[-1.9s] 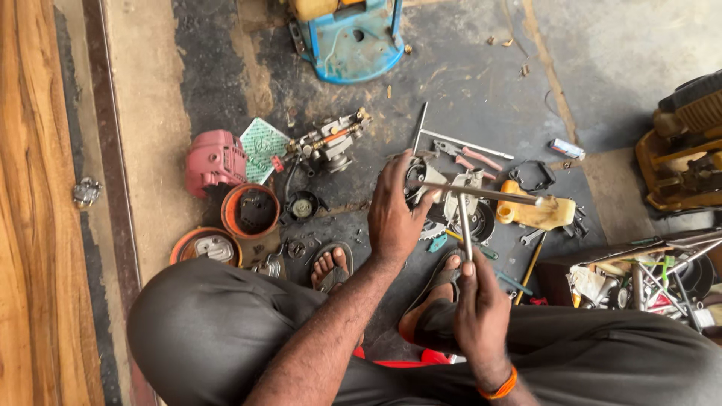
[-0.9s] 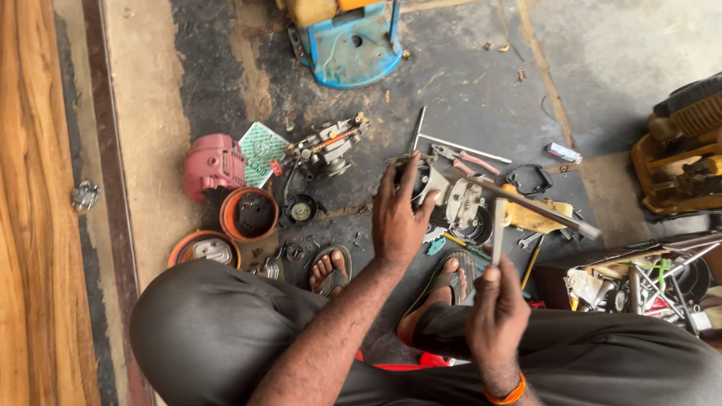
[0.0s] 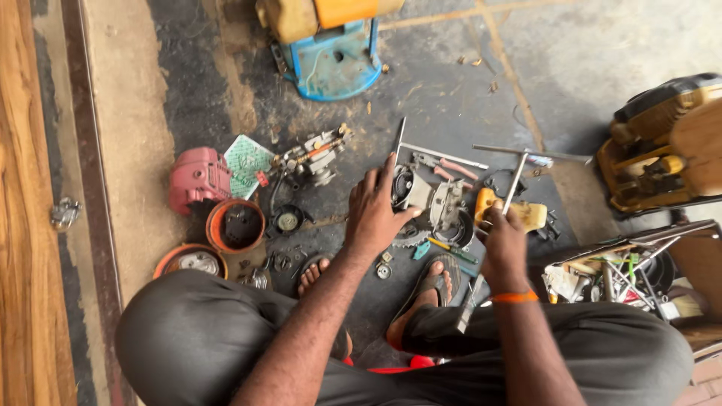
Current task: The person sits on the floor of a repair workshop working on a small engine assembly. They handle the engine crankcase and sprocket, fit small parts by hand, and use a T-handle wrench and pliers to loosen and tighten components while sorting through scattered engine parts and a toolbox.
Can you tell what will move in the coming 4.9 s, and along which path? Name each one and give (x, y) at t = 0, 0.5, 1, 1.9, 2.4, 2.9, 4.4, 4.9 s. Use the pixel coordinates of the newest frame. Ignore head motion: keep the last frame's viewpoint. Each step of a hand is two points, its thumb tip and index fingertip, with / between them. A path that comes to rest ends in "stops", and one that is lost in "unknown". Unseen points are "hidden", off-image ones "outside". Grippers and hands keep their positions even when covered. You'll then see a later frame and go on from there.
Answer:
small metal engine crankcase with cylinder: (431, 201) (439, 198) (496, 258) (486, 287) (434, 205) (417, 212) (422, 202) (422, 206)
large steel T-handle wrench: (498, 226) (470, 220) (452, 229) (406, 224) (463, 228) (454, 229) (487, 224) (469, 253)
left hand: (419, 213)/(388, 154) (442, 214)/(420, 154) (493, 310)/(531, 205) (489, 339)/(513, 234) (407, 225)/(404, 158) (402, 188)/(392, 171) (404, 206)/(377, 190) (408, 205)/(385, 194)
right hand: (496, 207)/(486, 208) (473, 193)/(461, 189) (444, 224)/(442, 204) (451, 247)/(430, 234) (472, 204)/(452, 199) (450, 204)/(448, 205) (485, 234)/(472, 228) (469, 264)/(465, 251)

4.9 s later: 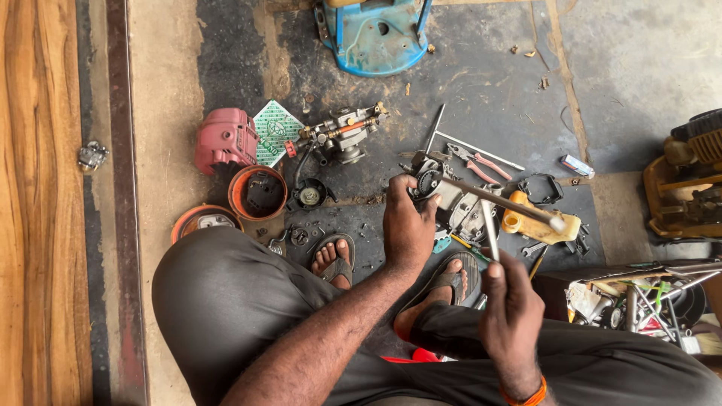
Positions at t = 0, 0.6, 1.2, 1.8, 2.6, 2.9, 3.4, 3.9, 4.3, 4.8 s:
large steel T-handle wrench: (495, 257) (490, 265) (491, 269) (494, 273) (495, 274) (489, 277) (492, 261) (480, 261) (480, 269) (492, 273)
left hand: (437, 198)/(415, 183) (434, 196)/(410, 183) (436, 198)/(412, 184) (437, 198)/(412, 184) (436, 200)/(417, 169) (436, 202)/(417, 172) (430, 193)/(414, 168) (428, 180)/(416, 171) (429, 178)/(416, 178) (430, 180)/(418, 179)
right hand: (494, 269)/(491, 255) (486, 275)/(487, 260) (485, 273)/(487, 259) (492, 272)/(492, 258) (486, 272)/(484, 260) (482, 276)/(482, 264) (489, 270)/(486, 263) (477, 270)/(473, 262) (480, 279)/(477, 267) (489, 282)/(485, 273)

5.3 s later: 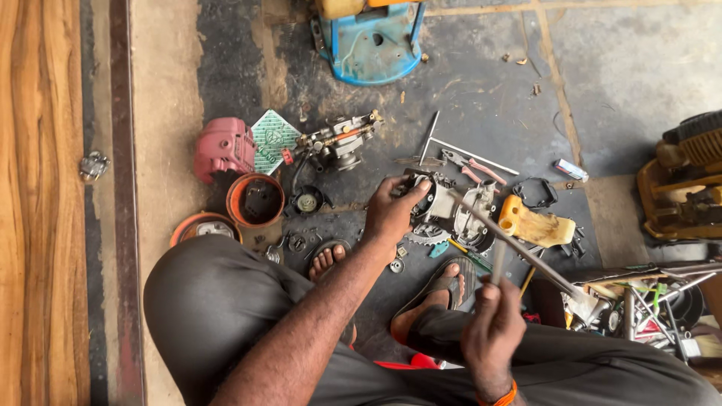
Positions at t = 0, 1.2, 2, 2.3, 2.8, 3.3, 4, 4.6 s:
small metal engine crankcase with cylinder: (448, 206) (445, 210) (437, 206) (454, 196) (464, 204) (480, 191) (462, 215) (494, 213)
large steel T-handle wrench: (495, 281) (522, 276) (491, 282) stops
left hand: (424, 184)/(412, 182) (431, 212)/(398, 181) (434, 233)/(412, 171) (438, 222)/(436, 168) (455, 238)/(451, 164) (479, 228)/(465, 155) (445, 243)/(459, 188) (480, 217)/(492, 183)
right hand: (487, 283)/(485, 274) (535, 239)/(531, 242) (432, 236)/(465, 181) (447, 226)/(476, 163) (461, 230)/(482, 172) (480, 223)/(495, 161) (479, 235)/(476, 192) (526, 209)/(506, 205)

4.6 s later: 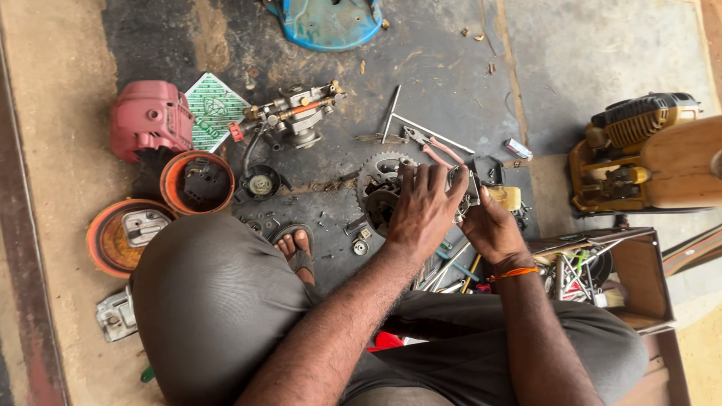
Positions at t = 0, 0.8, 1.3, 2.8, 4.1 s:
small metal engine crankcase with cylinder: (457, 194) (456, 194) (460, 195) (465, 199) (470, 202)
left hand: (445, 199)/(459, 165) (450, 221)/(458, 151) (451, 218)/(458, 157) (447, 221)/(469, 171) (447, 223)/(475, 173)
right hand: (486, 190)/(466, 186) (480, 187)/(469, 173) (478, 188)/(467, 171) (485, 199)/(479, 189) (485, 203)/(484, 189)

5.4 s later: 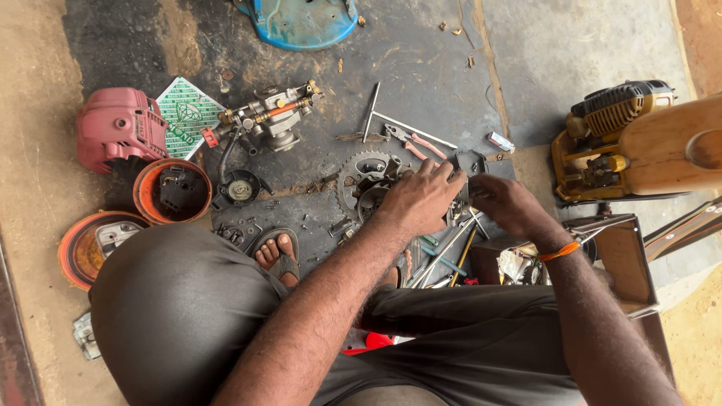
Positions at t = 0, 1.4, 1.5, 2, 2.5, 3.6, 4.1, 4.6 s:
small metal engine crankcase with cylinder: (456, 196) (457, 197) (457, 197) (448, 193) (392, 190) (362, 163) (364, 152) (392, 168)
left hand: (432, 218)/(460, 169) (433, 218)/(459, 169) (434, 217)/(459, 166) (425, 216)/(451, 164) (379, 223)/(399, 154) (386, 190)/(382, 150) (364, 160)/(374, 123) (401, 188)/(406, 157)
right hand: (472, 202)/(471, 184) (471, 200)/(472, 185) (472, 200)/(471, 185) (466, 198)/(463, 182) (420, 200)/(423, 187) (367, 206)/(377, 178) (352, 177)/(380, 141) (386, 193)/(410, 175)

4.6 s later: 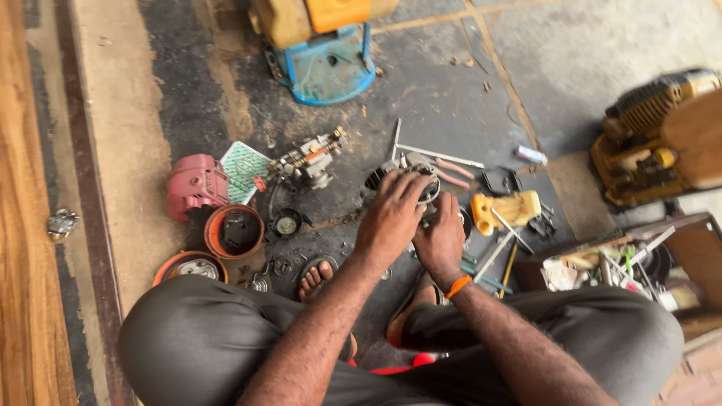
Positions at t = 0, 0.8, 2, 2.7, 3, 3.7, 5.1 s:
left hand: (425, 206)/(425, 177) (429, 205)/(419, 191) (433, 203)/(417, 191) (435, 219)/(422, 204) (434, 223)/(421, 210) (437, 223)/(427, 210) (434, 217)/(427, 209)
right hand: (414, 213)/(434, 195) (423, 218)/(421, 214) (428, 213)/(427, 209) (438, 231)/(439, 198) (436, 240)/(437, 202) (438, 246)/(439, 203) (437, 233)/(440, 198)

